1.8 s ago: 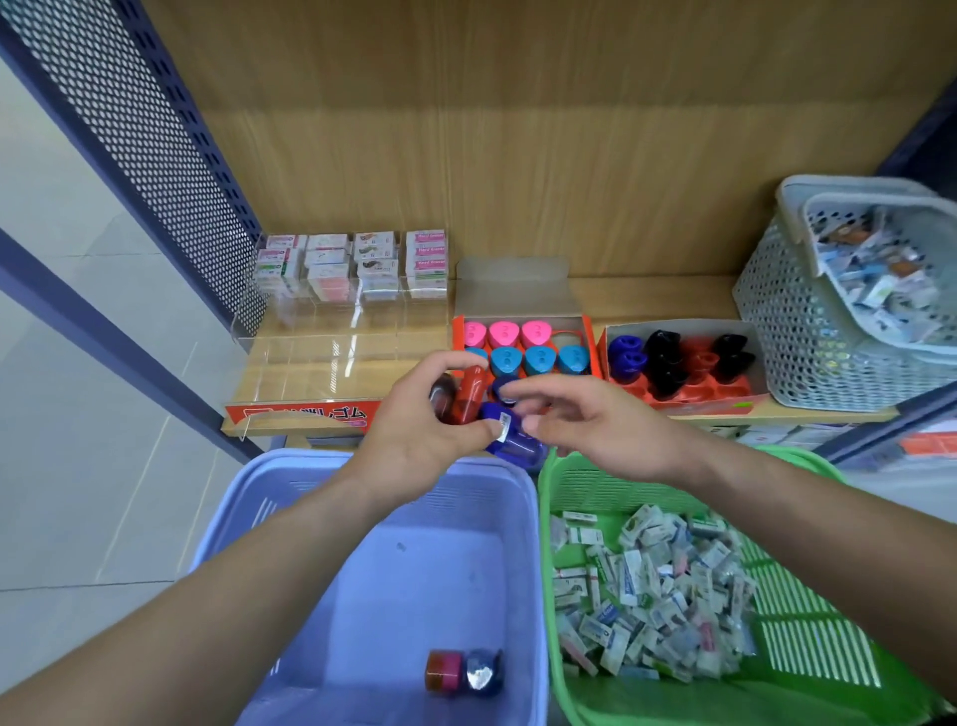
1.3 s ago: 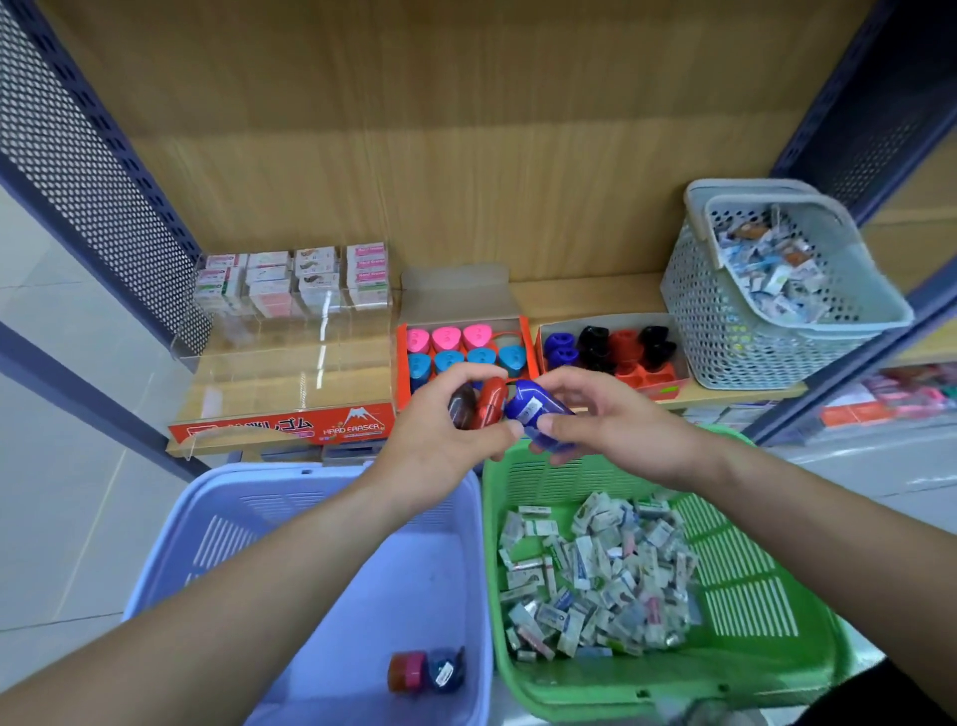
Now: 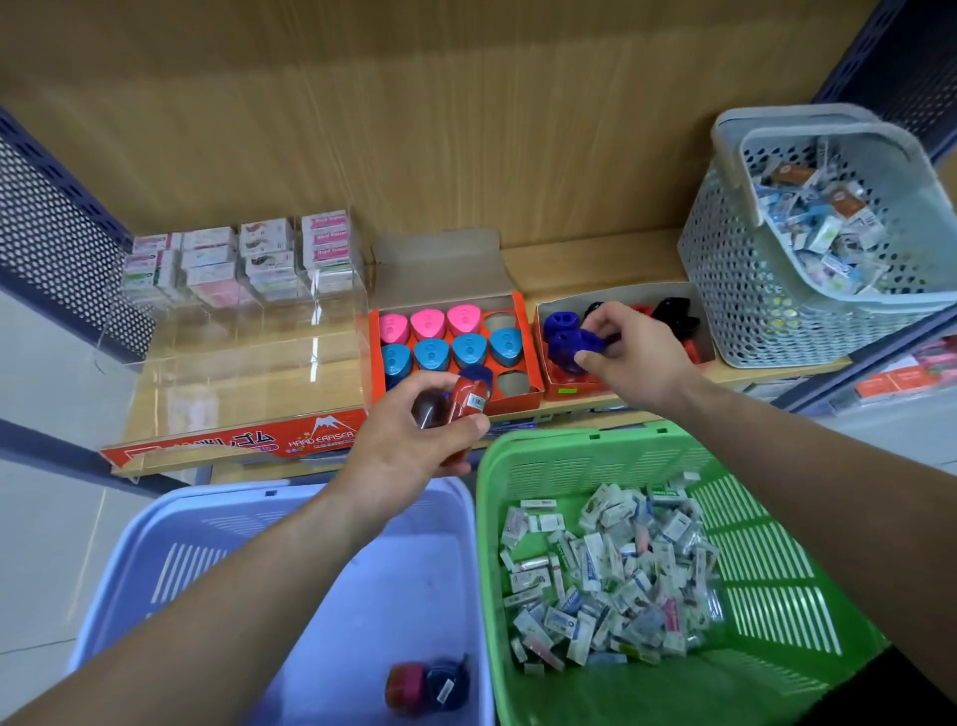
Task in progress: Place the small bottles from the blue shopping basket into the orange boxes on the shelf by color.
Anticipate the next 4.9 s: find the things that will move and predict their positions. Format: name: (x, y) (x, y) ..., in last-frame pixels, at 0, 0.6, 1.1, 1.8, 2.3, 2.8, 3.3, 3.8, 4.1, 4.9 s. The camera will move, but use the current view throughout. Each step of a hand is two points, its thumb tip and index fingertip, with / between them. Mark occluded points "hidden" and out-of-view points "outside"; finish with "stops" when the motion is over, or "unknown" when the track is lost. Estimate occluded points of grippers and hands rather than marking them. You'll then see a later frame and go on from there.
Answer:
red small bottle: (467, 404) (467, 403) (503, 390) (613, 400) (658, 352) (649, 353) stops
black small bottle: (429, 409) (426, 401) (455, 393) (556, 405) (535, 407) (536, 388) (587, 382) (628, 396) (622, 408) (683, 344)
left hand: (485, 418)/(468, 386) (478, 410)/(462, 382) (520, 412)/(497, 378) (617, 427)/(604, 391) (567, 422)/(573, 377) (556, 418)/(563, 364) (610, 408)/(604, 369) (647, 436)/(626, 385) (636, 447)/(626, 408) (585, 418)/(578, 388)
right hand: (581, 354)/(584, 333) (584, 362)/(582, 345) (549, 355)/(540, 364) (644, 400)/(626, 369) (681, 361)/(665, 335) (674, 357)/(652, 334) (613, 409)/(609, 402) (638, 397)/(626, 373) (649, 398)/(642, 379) (694, 351)/(687, 325)

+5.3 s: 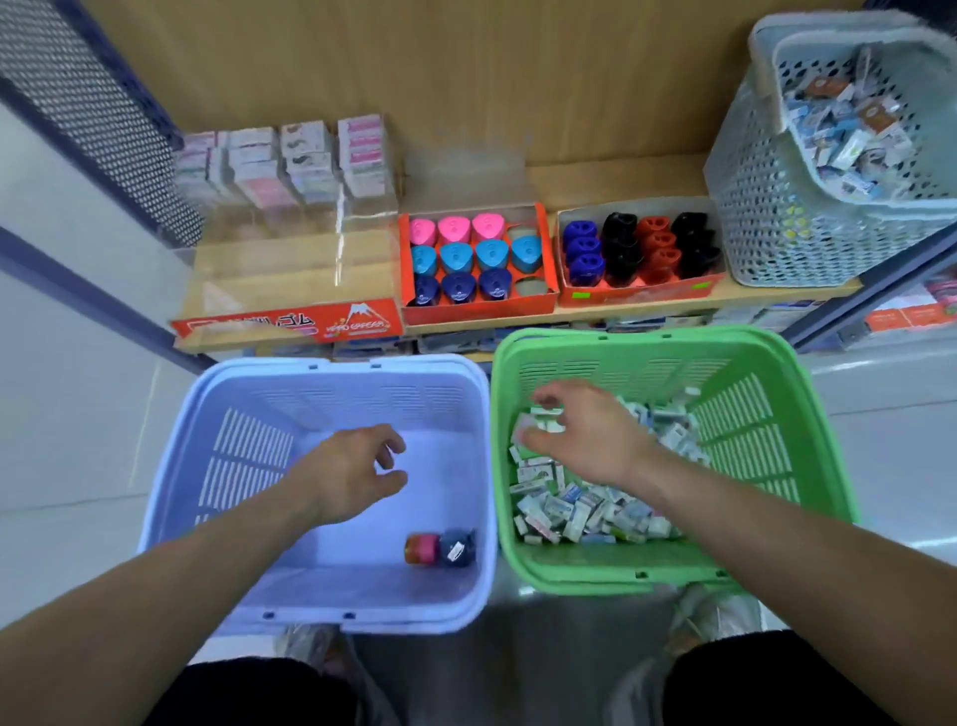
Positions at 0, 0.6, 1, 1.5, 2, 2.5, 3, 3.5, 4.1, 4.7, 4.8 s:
navy-capped small bottle: (456, 548) (445, 542) (443, 542) (419, 462) (473, 395) (493, 335) (476, 320) (530, 272) (533, 262) (532, 272) (531, 273)
pink-capped orange bottle: (422, 549) (430, 544) (422, 566) (392, 464) (411, 427) (434, 367) (414, 371) (366, 337) (377, 319) (378, 326) (380, 327)
left hand: (402, 477)/(398, 455) (451, 566)/(459, 526) (448, 566)/(453, 535) (440, 494)/(444, 432) (501, 441)/(477, 345) (497, 387)/(487, 295) (467, 347)/(477, 288) (419, 358)/(399, 339) (410, 349)/(403, 297) (412, 358)/(402, 305) (417, 359)/(400, 305)
right hand: (511, 435)/(530, 398) (469, 477)/(493, 436) (470, 478)/(497, 435) (458, 432)/(465, 408) (475, 397)/(463, 372) (487, 344)/(483, 312) (493, 339)/(481, 279) (527, 279)/(537, 255) (531, 269)/(532, 244) (529, 274)/(532, 245) (527, 277)/(534, 250)

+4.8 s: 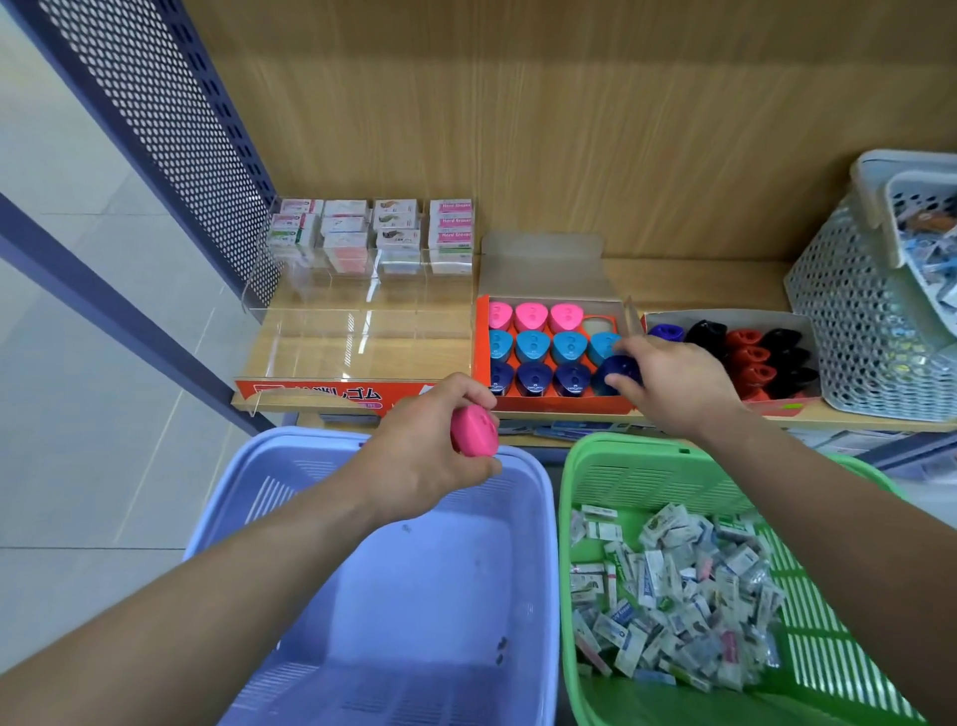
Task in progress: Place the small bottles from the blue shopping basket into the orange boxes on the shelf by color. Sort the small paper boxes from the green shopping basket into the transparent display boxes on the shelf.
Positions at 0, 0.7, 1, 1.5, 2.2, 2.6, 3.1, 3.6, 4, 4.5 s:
pink-capped orange bottle: (474, 431) (530, 392) (583, 366) (609, 342) (603, 305) (607, 310) (602, 318) stops
left hand: (506, 467)/(494, 406) (564, 431)/(538, 371) (601, 405)/(589, 335) (613, 383)/(614, 317) (559, 361)/(554, 326) (559, 371)/(554, 328) (558, 372)/(554, 330) (612, 433)/(606, 405) (701, 628)/(665, 549) (696, 588)/(634, 527)
right hand: (611, 378)/(618, 349) (597, 359)/(580, 351) (602, 357)/(596, 327) (624, 358)/(622, 321) (615, 319)/(612, 286) (616, 327)/(616, 298) (604, 320)/(602, 299) (691, 398)/(690, 386) (784, 603)/(791, 567) (704, 604)/(749, 538)

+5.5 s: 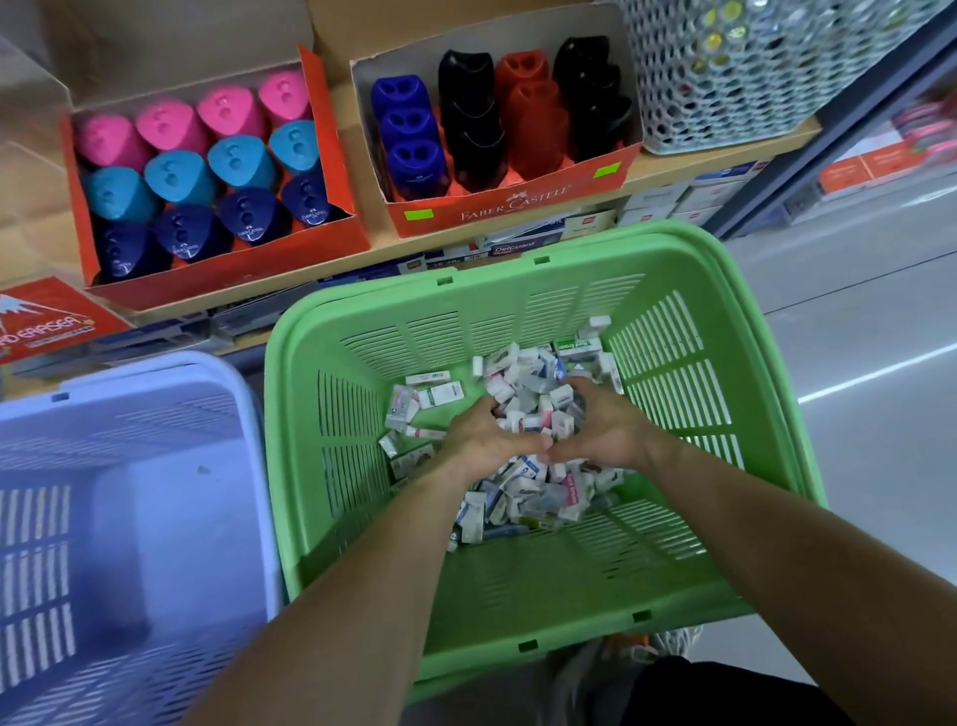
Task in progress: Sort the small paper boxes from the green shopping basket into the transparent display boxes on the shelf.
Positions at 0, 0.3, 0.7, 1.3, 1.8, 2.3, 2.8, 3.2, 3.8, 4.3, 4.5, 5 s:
bunch of small white paper boxes: (529, 416) (529, 419) (520, 420) (526, 440) (526, 445) (495, 399) (441, 457) (398, 446) (402, 421) (423, 428) (420, 431) (425, 424)
white paper box with green picture: hidden hidden hidden hidden hidden hidden hidden hidden (476, 459) (512, 419) (499, 429) (503, 427)
left hand: (552, 436)/(495, 396) (551, 439)/(504, 395) (530, 419)/(513, 393) (550, 481)/(510, 397) (548, 472)/(514, 416) (533, 395)/(468, 346) (524, 517)/(466, 398) (445, 467)/(427, 406) (440, 416)/(451, 414) (450, 422)/(415, 404) (458, 425)/(432, 405) (475, 422)/(439, 391)
right hand: (540, 465)/(563, 380) (552, 462)/(553, 387) (541, 448)/(546, 390) (558, 482)/(547, 426) (552, 478)/(541, 431) (542, 440)/(552, 369) (490, 380)/(481, 385) (500, 451)/(508, 428) (458, 472)/(463, 449) (490, 421)/(497, 415) (480, 431)/(487, 428) (482, 435)/(476, 423)

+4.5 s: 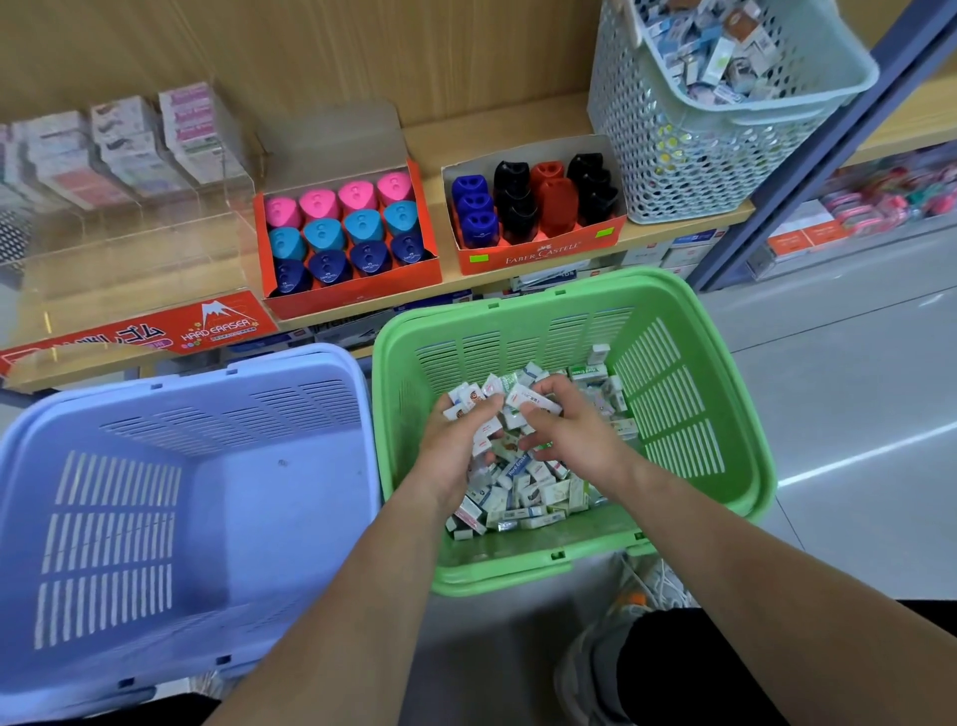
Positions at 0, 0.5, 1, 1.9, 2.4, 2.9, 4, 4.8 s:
bunch of small white paper boxes: (474, 409) (480, 398) (414, 329) outside outside outside outside outside
white paper box with green picture: (534, 400) (537, 397) (498, 322) (74, 266) outside (92, 200) hidden (145, 247)
white paper box with green stripe: hidden hidden (454, 331) outside outside outside (2, 260) (176, 205)
white paper box with orange picture: hidden hidden hidden hidden hidden hidden outside (56, 286)
left hand: (503, 399)/(481, 394) (518, 389)/(487, 381) (457, 313)/(421, 308) outside outside outside outside (9, 256)/(11, 258)
right hand: (520, 400)/(525, 401) (522, 401)/(518, 395) (510, 343)/(512, 307) (125, 276)/(92, 254) outside (119, 184)/(101, 182) (18, 235)/(8, 222) (194, 188)/(183, 187)

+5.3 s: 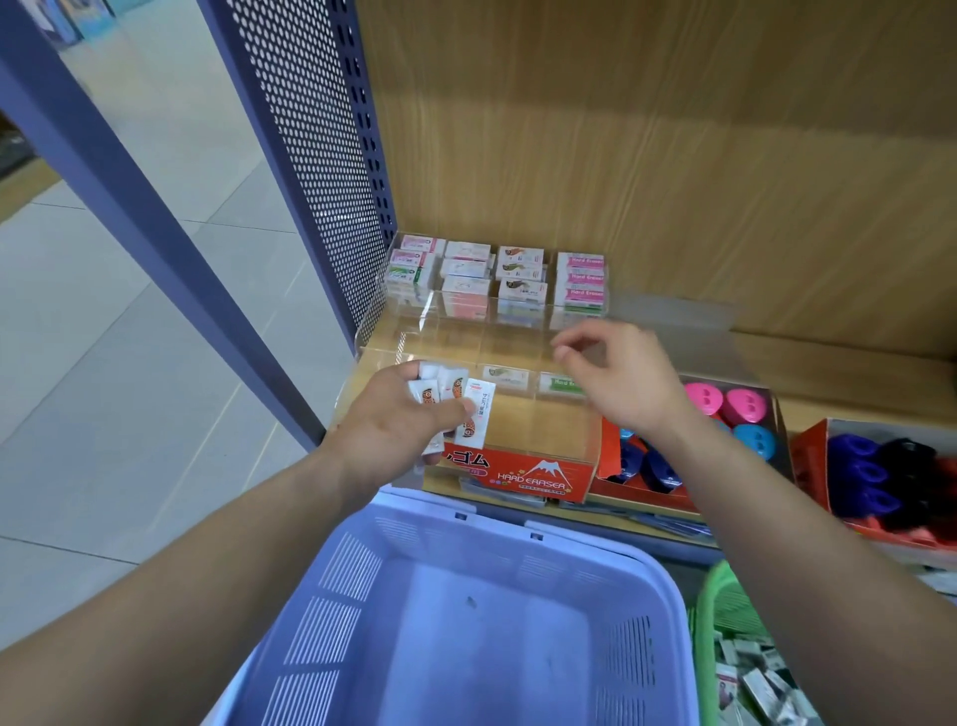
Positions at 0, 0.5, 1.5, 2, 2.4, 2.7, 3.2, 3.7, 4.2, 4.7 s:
bunch of small white paper boxes: (447, 401) (435, 394) (409, 396) (409, 391) (414, 396) (415, 398) (405, 402) (407, 401) (409, 405) (418, 395)
white paper box with orange picture: (473, 413) (508, 404) (497, 357) (497, 357) (497, 357) (497, 357) (497, 357) (497, 357) (497, 357) hidden
white paper box with orange picture: (453, 388) (452, 385) (432, 394) (470, 392) (523, 395) (544, 371) (510, 334) (503, 336) (501, 340) (480, 336)
white paper box with blue stripe: hidden hidden (408, 381) (419, 376) (428, 385) (430, 390) (422, 393) (426, 391) (432, 399) (456, 393)
left hand: (475, 398)/(465, 385) (479, 404)/(463, 382) (435, 414)/(417, 386) (457, 407)/(442, 387) (452, 414)/(439, 384) (449, 419)/(435, 386) (437, 416)/(426, 391) (443, 417)/(418, 387) (441, 418)/(432, 392) (468, 414)/(458, 385)
right hand: (565, 346)/(551, 344) (520, 396)/(524, 374) (525, 340)/(511, 341) (486, 378)/(478, 368) (522, 388)/(524, 357) (535, 375)/(531, 357) (527, 328)/(523, 316) (525, 325)/(523, 327) (519, 343)/(500, 328) (472, 367)/(456, 361)

